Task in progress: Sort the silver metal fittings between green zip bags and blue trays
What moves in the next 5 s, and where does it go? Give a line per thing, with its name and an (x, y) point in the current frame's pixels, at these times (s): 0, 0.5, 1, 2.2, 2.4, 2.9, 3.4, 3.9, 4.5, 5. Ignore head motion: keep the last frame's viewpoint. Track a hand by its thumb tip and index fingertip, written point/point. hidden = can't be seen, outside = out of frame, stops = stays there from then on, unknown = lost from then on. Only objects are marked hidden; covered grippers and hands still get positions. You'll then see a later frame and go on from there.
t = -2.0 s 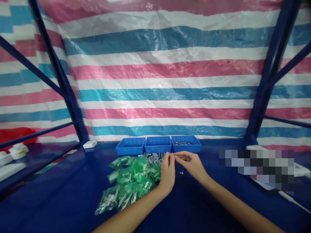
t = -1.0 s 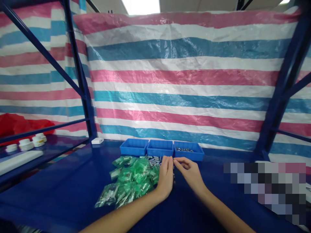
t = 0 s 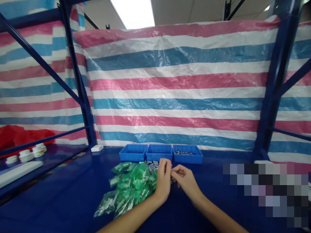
small silver metal fitting: (172, 169) (171, 165) (174, 164) (175, 167) (176, 170) (176, 168) (175, 165) (176, 163) (174, 162) (173, 162)
small silver screw: (178, 186) (178, 186) (178, 186) (178, 186) (179, 182) (178, 166) (176, 162) (177, 161) (175, 160) (174, 161)
left hand: (169, 160)/(172, 168) (170, 159)/(175, 167) (172, 161)/(174, 164) (172, 165)/(176, 171) (174, 168)/(177, 173) (174, 167)/(176, 173) (175, 165)/(176, 176) (177, 165)/(178, 172) (176, 163)/(177, 169) (173, 162)/(175, 168)
right hand: (169, 172)/(172, 174) (171, 167)/(168, 170) (174, 164)/(171, 165) (179, 168)/(176, 163) (179, 186)/(177, 181) (178, 169)/(176, 168) (176, 162)/(175, 158) (177, 160)/(176, 157) (176, 161)/(176, 155) (176, 163)/(175, 155)

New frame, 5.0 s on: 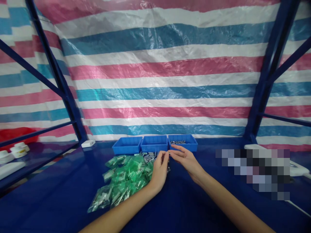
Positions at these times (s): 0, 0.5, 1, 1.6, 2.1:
small silver metal fitting: (168, 152) (168, 152) (168, 151) (170, 152) (177, 148)
small silver screw: (169, 151) (169, 151) (168, 150) (171, 152) (177, 149)
left hand: (168, 152)/(170, 158) (168, 152)/(169, 155) (167, 152)/(169, 154) (170, 154)/(171, 156) (177, 173)/(179, 168)
right hand: (170, 154)/(170, 146) (168, 156)/(168, 150) (168, 153)/(166, 150) (171, 151)/(169, 152) (176, 147)/(177, 147)

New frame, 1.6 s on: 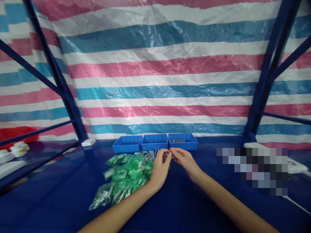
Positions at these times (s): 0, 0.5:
small silver metal fitting: (171, 150) (177, 146)
small silver screw: (171, 150) (178, 147)
left hand: (170, 152)/(171, 155) (177, 171)/(179, 166)
right hand: (171, 150)/(169, 151) (176, 146)/(177, 145)

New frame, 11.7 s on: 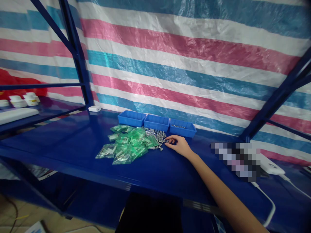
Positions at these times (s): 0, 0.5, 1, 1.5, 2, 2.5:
small silver metal fitting: (165, 142) (165, 141) (168, 137) (171, 132) (173, 130) (173, 129)
right hand: (166, 144)/(166, 140) (166, 144)/(165, 140) (169, 137)/(167, 135) (172, 130)/(168, 131) (175, 129)/(172, 127) (175, 129)/(174, 126)

